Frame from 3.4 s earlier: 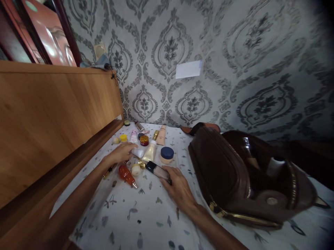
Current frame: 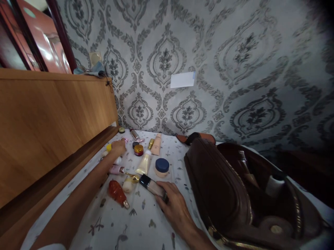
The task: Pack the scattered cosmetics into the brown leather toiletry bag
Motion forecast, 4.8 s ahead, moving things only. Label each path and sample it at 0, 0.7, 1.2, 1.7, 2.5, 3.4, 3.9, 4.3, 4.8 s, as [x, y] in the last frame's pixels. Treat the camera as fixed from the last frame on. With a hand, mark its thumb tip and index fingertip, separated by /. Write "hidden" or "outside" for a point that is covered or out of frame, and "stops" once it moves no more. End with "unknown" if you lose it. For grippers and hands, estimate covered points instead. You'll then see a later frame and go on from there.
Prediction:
left hand: [124, 148]/[124, 141] [128, 148]/[133, 144] [139, 155]/[142, 147] [138, 141]/[139, 141] [133, 136]/[134, 133] [153, 147]/[151, 143] [149, 144]/[147, 140] [161, 147]/[156, 139] [153, 143]/[150, 143]

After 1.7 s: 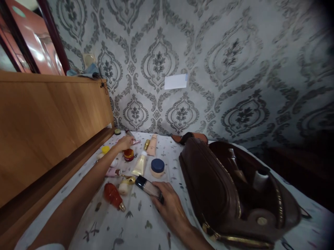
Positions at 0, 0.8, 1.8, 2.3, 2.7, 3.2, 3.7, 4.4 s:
left hand: [134, 142]/[134, 142] [129, 137]/[129, 134] [149, 147]/[147, 144] [145, 145]/[143, 141] [156, 147]/[152, 140] [148, 144]/[146, 143] [143, 163]/[142, 151] [158, 164]/[158, 157]

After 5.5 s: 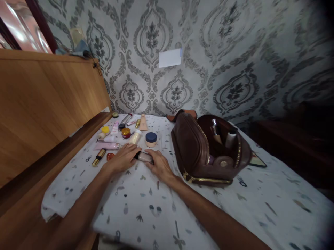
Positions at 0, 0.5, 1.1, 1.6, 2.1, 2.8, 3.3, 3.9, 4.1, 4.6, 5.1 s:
glass foundation bottle: [146, 158] [146, 159] [159, 169] [160, 172] [160, 172] [160, 173] [161, 172] [165, 173] [164, 173] [160, 178] [200, 200]
black square foundation cap: [137, 155] [136, 154] [139, 151] [142, 159] [144, 162] [148, 165] [149, 164] [151, 165] [150, 165] [153, 167] [198, 184]
left hand: [137, 160]/[143, 153] [138, 158]/[140, 152] [136, 149]/[142, 150] [142, 160]/[146, 154] [146, 167]/[148, 157] [152, 173]/[152, 163] [152, 171]/[152, 162] [156, 174]/[157, 162] [157, 176]/[156, 164] [156, 177]/[152, 170] [158, 188]/[161, 184]
right hand: [147, 163]/[144, 151] [143, 165]/[144, 159] [154, 172]/[155, 167] [155, 175]/[154, 165] [156, 176]/[154, 165] [154, 177]/[156, 170] [154, 175]/[155, 171] [168, 155]/[157, 160] [168, 155]/[156, 162] [156, 183]/[156, 177] [198, 203]/[194, 192]

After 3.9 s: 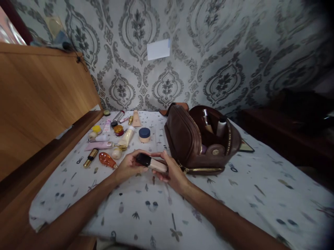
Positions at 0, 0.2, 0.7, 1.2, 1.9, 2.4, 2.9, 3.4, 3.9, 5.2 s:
glass foundation bottle: [159, 166] [158, 166] [154, 171] [194, 189] [331, 203] [258, 107] [229, 121] [226, 129] [218, 129] [211, 128]
black square foundation cap: [144, 160] [143, 160] [146, 161] [191, 174] outside [303, 83] [241, 105] [232, 114] [219, 113] [198, 114]
left hand: [149, 169]/[149, 157] [150, 170]/[149, 158] [149, 171]/[146, 164] [153, 182]/[156, 178] [195, 214]/[198, 217] unknown
right hand: [160, 148]/[150, 154] [160, 148]/[149, 156] [150, 177]/[150, 171] [191, 192]/[188, 181] outside/[330, 196] [270, 102]/[264, 100] [228, 117]/[225, 111] [224, 126]/[221, 124] [237, 160]/[227, 157] [209, 132]/[203, 121]

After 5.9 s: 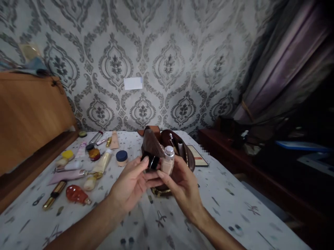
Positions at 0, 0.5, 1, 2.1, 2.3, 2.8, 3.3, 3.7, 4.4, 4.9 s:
glass foundation bottle: [168, 162] [170, 187] [175, 203] [171, 194] [180, 185] [181, 152] [178, 155] hidden hidden hidden
black square foundation cap: [151, 162] [141, 164] [154, 182] [167, 178] [180, 164] [184, 136] [178, 144] [178, 157] hidden hidden
left hand: [154, 156]/[153, 158] [138, 159]/[141, 162] [152, 179]/[153, 162] [171, 192]/[166, 151] [174, 176]/[163, 142] [174, 176]/[181, 171] [174, 185]/[179, 183] [172, 186]/[179, 184] [172, 186]/[178, 181] [172, 183]/[178, 179]
right hand: [160, 169]/[162, 155] [165, 190]/[163, 171] [167, 205]/[167, 184] [165, 190]/[162, 178] [176, 176]/[177, 171] [178, 144]/[181, 132] [176, 152]/[175, 143] [177, 164]/[171, 157] [181, 165]/[174, 162] [179, 155]/[180, 157]

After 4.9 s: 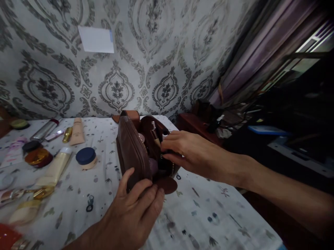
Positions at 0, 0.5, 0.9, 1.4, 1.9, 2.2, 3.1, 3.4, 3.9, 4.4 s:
black square foundation cap: hidden [168, 162] [170, 163] [171, 162] [172, 160] [172, 161] [175, 166] hidden hidden hidden
left hand: [155, 204]/[164, 194] [158, 163]/[158, 158] [164, 167]/[169, 160] [168, 170]/[171, 163] [165, 165]/[164, 163] [165, 166]/[164, 164] [169, 154]/[170, 150] [124, 192]/[131, 186] [67, 249]/[78, 246] [47, 177]/[49, 171]
right hand: [164, 155]/[165, 158] [178, 159]/[171, 152] [177, 172]/[176, 152] [176, 173]/[176, 153] [175, 173]/[179, 152] [176, 173]/[179, 152] [184, 180]/[188, 161] [171, 215]/[167, 212] [95, 238]/[85, 240] [83, 232]/[84, 226]

